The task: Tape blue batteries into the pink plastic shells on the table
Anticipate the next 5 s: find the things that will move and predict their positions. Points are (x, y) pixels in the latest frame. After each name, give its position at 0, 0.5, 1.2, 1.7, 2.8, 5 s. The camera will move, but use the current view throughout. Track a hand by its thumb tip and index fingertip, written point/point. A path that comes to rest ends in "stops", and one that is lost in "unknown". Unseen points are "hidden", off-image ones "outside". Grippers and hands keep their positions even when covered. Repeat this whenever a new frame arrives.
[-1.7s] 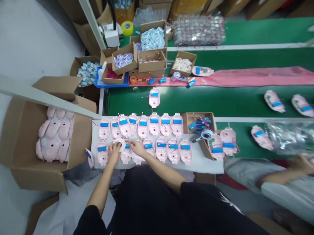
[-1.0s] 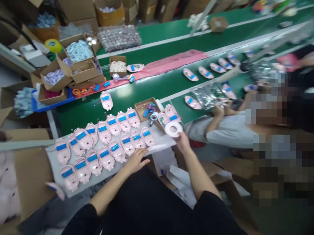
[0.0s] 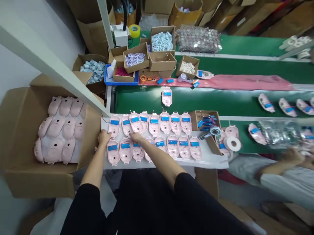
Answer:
pink shell with blue battery: (114, 126) (112, 128) (152, 95) stops
pink shell with blue battery: (127, 125) (131, 129) (178, 92) stops
pink shell with blue battery: (136, 122) (136, 122) (139, 121) (128, 116) (139, 98) (139, 98)
pink shell with blue battery: (144, 121) (144, 121) (144, 121) (141, 116) (149, 95) (149, 95)
pink shell with blue battery: (154, 124) (154, 124) (154, 124) (154, 124) (124, 107) (132, 100)
left hand: (111, 133)/(107, 132) (108, 135)/(107, 132) (137, 111)/(133, 114) (127, 121)/(128, 123) (122, 113)/(121, 111) (57, 167)/(59, 166)
right hand: (129, 133)/(131, 137) (140, 136)/(143, 142) (156, 121)/(156, 125) (143, 120)/(144, 125) (169, 138)/(169, 146) (78, 132)/(77, 133)

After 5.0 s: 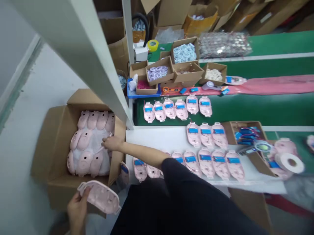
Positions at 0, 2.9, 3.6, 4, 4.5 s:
empty pink shell: (100, 197) (169, 135) (171, 133) (173, 135) (173, 135)
empty pink shell: (107, 143) (181, 132) (183, 134) stops
empty pink shell: hidden hidden hidden (84, 164) (52, 202)
empty pink shell: hidden hidden hidden (70, 165) (63, 169)
right hand: (109, 147)/(107, 147) (188, 130)/(184, 128) (170, 141)/(171, 136) (151, 145)/(149, 142) (60, 169)/(69, 168)

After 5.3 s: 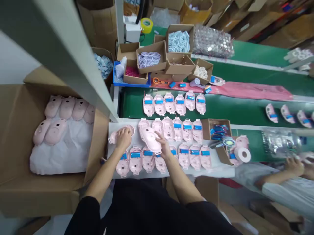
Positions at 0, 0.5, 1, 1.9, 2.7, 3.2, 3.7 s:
pink shell with blue battery: (122, 163) (122, 163) (122, 163) (122, 163) (120, 160) (129, 130) (136, 102)
pink shell with blue battery: (135, 160) (135, 160) (135, 160) (135, 160) (134, 158) (154, 144) (148, 103)
empty pink shell: (121, 134) (131, 130) (131, 134) (121, 134) (123, 132) stops
empty pink shell: (151, 138) (160, 137) (150, 134) (132, 130) (136, 130) stops
left hand: (130, 137)/(131, 134) (135, 134)/(132, 127) (131, 141)/(133, 144) (116, 139)/(115, 134) (119, 150)/(120, 149) (127, 120)/(127, 120) (139, 104)/(136, 102)
right hand: (154, 139)/(154, 133) (164, 143)/(162, 134) (153, 142)/(151, 131) (129, 133)/(131, 126) (136, 168)/(142, 178) (165, 154)/(166, 165) (152, 114)/(151, 122)

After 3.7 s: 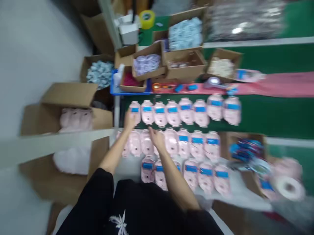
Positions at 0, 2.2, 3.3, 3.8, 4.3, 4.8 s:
pink shell with blue battery: (134, 112) (147, 113) stops
pink shell with blue battery: (148, 112) (159, 112) stops
empty pink shell: hidden (78, 209) (116, 170) (116, 170) (112, 165) (112, 164)
empty pink shell: hidden (66, 163) (131, 183) (133, 180) (127, 176) (124, 170)
left hand: (134, 117)/(132, 114) (62, 217)/(65, 214) (97, 169)/(99, 166) (106, 172)/(105, 163) (116, 179)/(116, 167) (113, 178)/(115, 166)
right hand: (148, 128)/(147, 136) (66, 169)/(72, 162) (133, 189)/(130, 187) (139, 188)/(135, 186) (133, 178)/(127, 180) (128, 179)/(123, 172)

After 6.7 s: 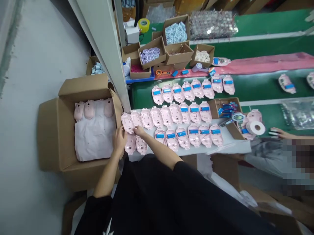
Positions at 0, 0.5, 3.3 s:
left hand: (126, 132)/(123, 128) (140, 157)/(136, 161) unknown
right hand: (132, 129)/(132, 132) (148, 162)/(148, 164) (155, 101)/(156, 99)

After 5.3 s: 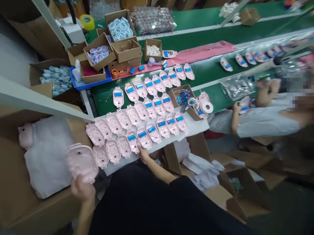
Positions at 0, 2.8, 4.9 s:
pink shell with blue battery: (133, 142) (121, 96) (121, 96)
pink shell with blue battery: (144, 138) (119, 120) (123, 94)
empty pink shell: (82, 163) (134, 140) (134, 140)
left hand: (77, 174)/(79, 168) (115, 117)/(117, 118) unknown

